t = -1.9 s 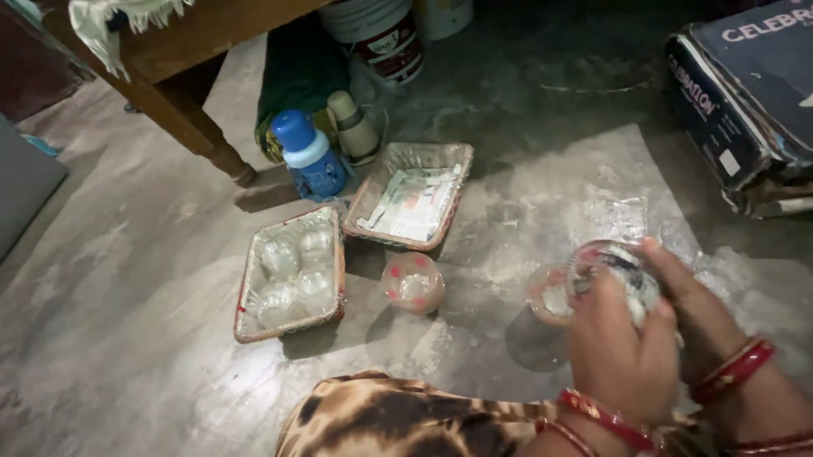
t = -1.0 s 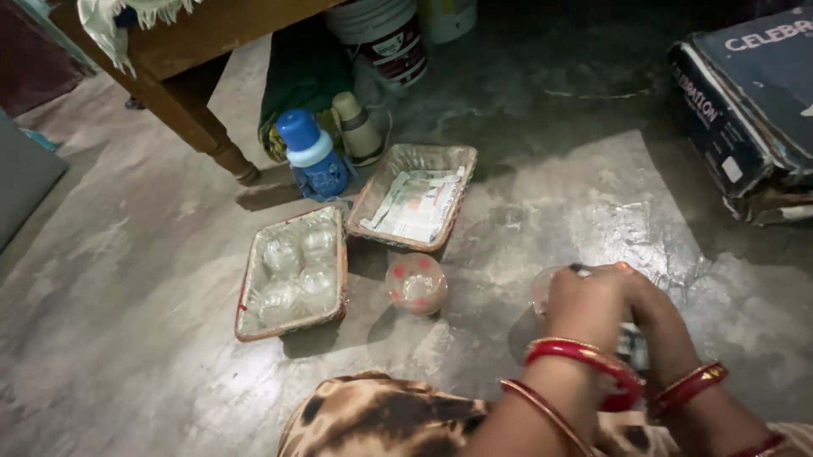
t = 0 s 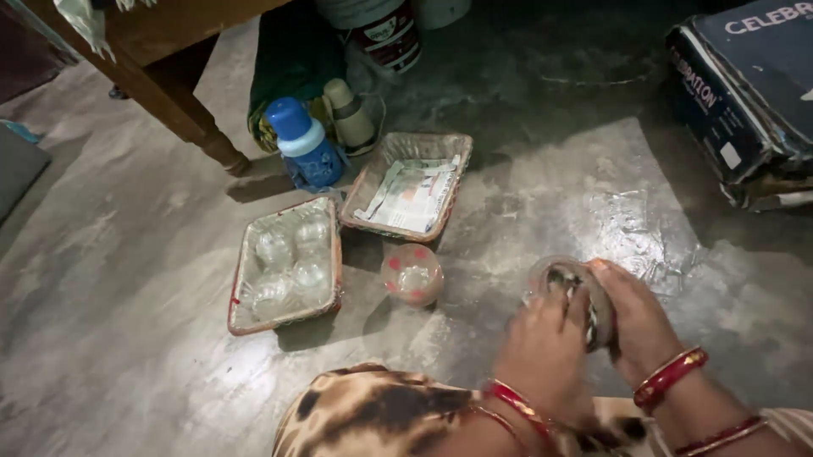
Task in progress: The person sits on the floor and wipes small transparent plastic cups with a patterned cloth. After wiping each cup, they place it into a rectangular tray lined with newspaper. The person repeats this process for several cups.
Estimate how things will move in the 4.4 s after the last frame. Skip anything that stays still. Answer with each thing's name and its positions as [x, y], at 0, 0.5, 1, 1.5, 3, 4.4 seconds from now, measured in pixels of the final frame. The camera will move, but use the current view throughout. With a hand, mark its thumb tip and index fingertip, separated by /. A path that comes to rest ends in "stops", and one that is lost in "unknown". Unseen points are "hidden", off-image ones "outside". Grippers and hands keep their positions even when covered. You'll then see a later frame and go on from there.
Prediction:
black and white patterned cloth: [572, 294] [580, 262] [567, 258] [587, 265] [541, 290] [542, 299]
clear cup with pink dots: [572, 302] [609, 282] hidden hidden hidden hidden
left hand: [577, 331]/[574, 282] [565, 242]/[575, 269] [600, 243]/[596, 272] [624, 254]/[610, 279] [582, 303]/[554, 272] [536, 292]/[505, 278]
right hand: [601, 264]/[574, 267] [604, 276]/[601, 258] [650, 252]/[615, 254] [649, 263]/[624, 266] [574, 314]/[554, 295] [564, 326]/[544, 300]

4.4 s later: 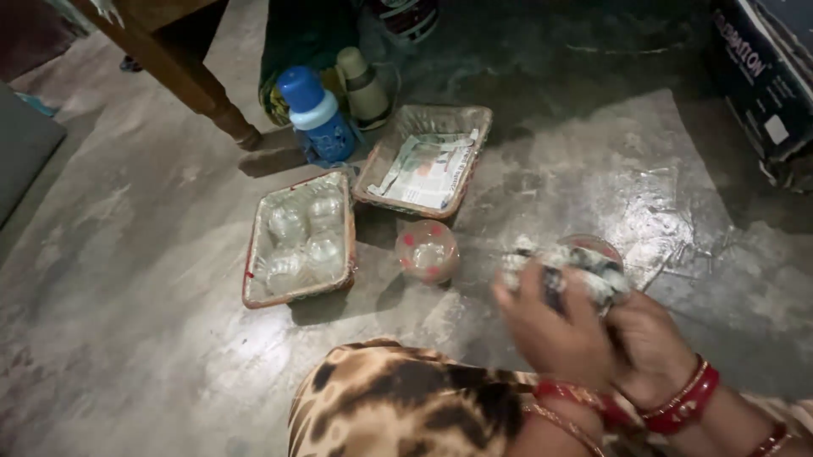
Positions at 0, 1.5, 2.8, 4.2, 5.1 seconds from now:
black and white patterned cloth: [567, 274] [498, 344] [562, 271] [600, 286] [556, 262]
clear cup with pink dots: [592, 253] [592, 253] hidden hidden [581, 272]
left hand: [560, 267]/[525, 252] [431, 266]/[428, 255] [583, 302]/[553, 255] [627, 328]/[591, 265] [552, 246]/[544, 226]
right hand: [585, 304]/[564, 277] [539, 314]/[531, 286] [549, 294]/[535, 277] [565, 306]/[552, 279] [572, 316]/[555, 271]

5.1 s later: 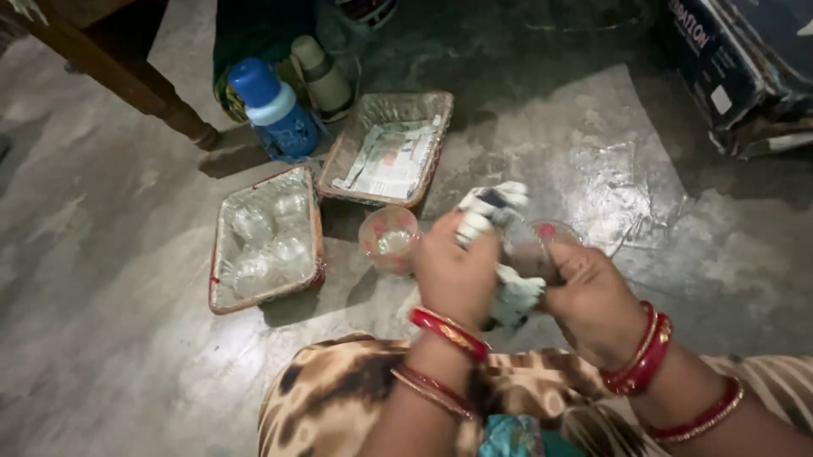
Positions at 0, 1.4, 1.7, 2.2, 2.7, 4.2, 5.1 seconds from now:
black and white patterned cloth: [498, 248] [515, 270] [525, 267] [533, 261] [544, 258] [563, 287] [555, 218]
clear cup with pink dots: [531, 254] [520, 237] [528, 237] [542, 238] hidden hidden hidden
left hand: [496, 231]/[488, 211] [509, 265]/[499, 227] [525, 267]/[510, 220] [516, 229]/[502, 227] [571, 274]/[546, 221] [567, 285]/[536, 252] [603, 231]/[579, 250]
right hand: [525, 298]/[506, 255] [547, 242]/[523, 226] [560, 234]/[530, 221] [547, 256]/[527, 243] [587, 247]/[553, 242] [568, 230]/[527, 250] [580, 226]/[555, 203]

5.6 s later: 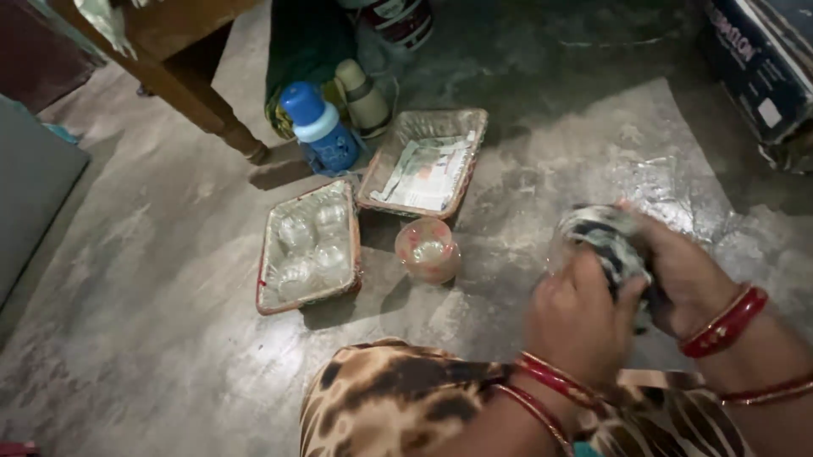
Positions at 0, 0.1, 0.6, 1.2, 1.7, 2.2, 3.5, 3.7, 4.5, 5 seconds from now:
black and white patterned cloth: [610, 251] [591, 243] [589, 251] [583, 250] [607, 286] [583, 291] [527, 261] [488, 238] [508, 269] [551, 340]
clear cup with pink dots: [597, 241] [582, 251] [583, 258] [595, 276] [578, 270] [558, 284] [575, 282] [583, 273] [546, 290] [628, 213]
left hand: [640, 282]/[598, 249] [629, 273]/[587, 245] [570, 301]/[573, 282] [575, 281]/[571, 272] [594, 298]/[586, 269] [573, 312]/[556, 277] [551, 263]/[522, 244] [498, 238]/[472, 221] [469, 235]/[485, 238] [517, 315]/[504, 300]
right hand: [623, 212]/[591, 228] [615, 213]/[582, 235] [598, 207]/[570, 235] [601, 225]/[570, 246] [591, 234]/[566, 245] [570, 245]/[545, 252] [588, 236]/[570, 245] [612, 223]/[598, 233] [551, 272]/[533, 268] [668, 196]/[657, 194]

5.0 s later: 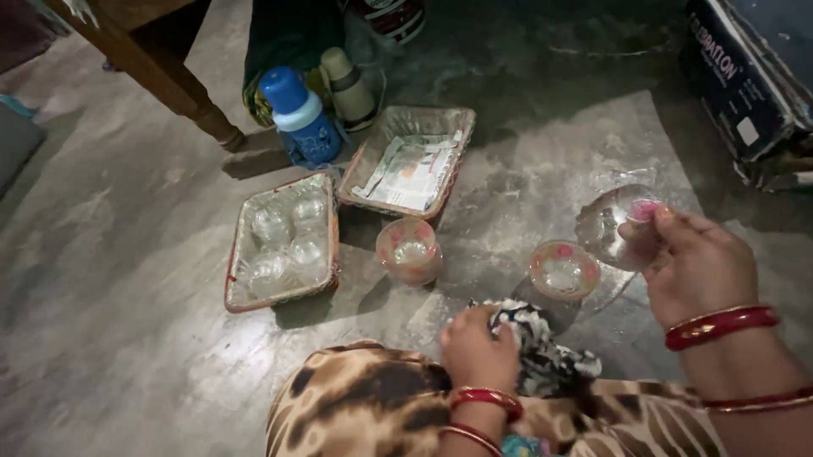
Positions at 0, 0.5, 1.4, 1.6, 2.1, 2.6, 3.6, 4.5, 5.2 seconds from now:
black and white patterned cloth: [536, 350] [519, 346] [519, 346] [519, 346] [505, 333] [552, 259] [537, 287] [556, 247] [550, 250]
clear cup with pink dots: [622, 227] [513, 260] [397, 240] [399, 239] [404, 244] stops
clear cup with pink dots: [564, 269] [564, 269] [564, 269] [554, 263] [560, 263] [553, 276] [535, 310] hidden [584, 277]
left hand: [506, 325]/[493, 309] [487, 264]/[489, 261] [414, 263]/[414, 249] [421, 265]/[411, 240] [531, 365]/[542, 336] [568, 289]/[539, 260] [532, 244]/[520, 237] [563, 281]/[531, 258] [548, 272]/[544, 277]
right hand: [661, 212]/[649, 209] [554, 241]/[532, 240] [523, 283]/[525, 269] [546, 287]/[551, 257] [576, 286]/[554, 275] [560, 286]/[552, 276] [550, 358]/[519, 320] [587, 275]/[557, 273] [593, 273]/[568, 265]

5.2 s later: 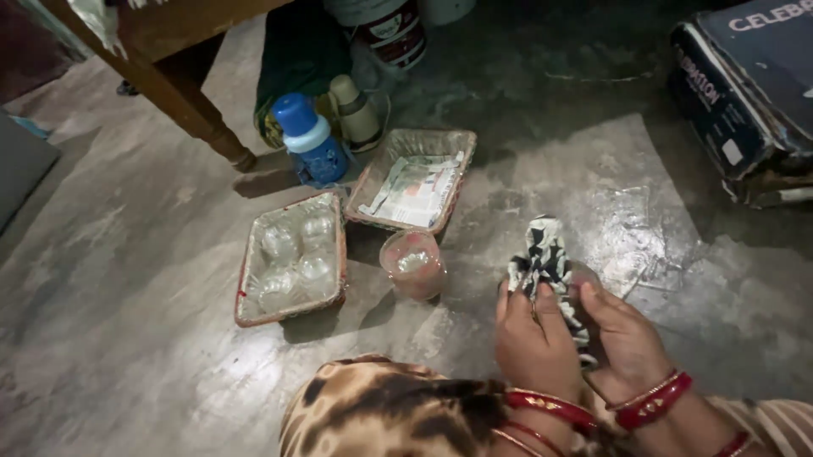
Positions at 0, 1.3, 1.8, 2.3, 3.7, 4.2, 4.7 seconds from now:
black and white patterned cloth: [546, 267] [535, 320] [540, 328] [536, 331] [510, 345] [505, 356] [506, 314]
clear cup with pink dots: [579, 292] [549, 287] [554, 293] [552, 294] [538, 321] [536, 329] hidden
left hand: [544, 287]/[541, 292] [509, 262]/[526, 270] [512, 285]/[529, 292] [503, 282]/[521, 286] [504, 315]/[505, 302] [503, 326]/[498, 303] [493, 315]/[487, 316]
right hand: [588, 288]/[565, 281] [551, 315]/[536, 302] [559, 318]/[539, 312] [553, 326]/[534, 313] [532, 317]/[512, 298] [533, 319]/[520, 307] [505, 361]/[490, 345]

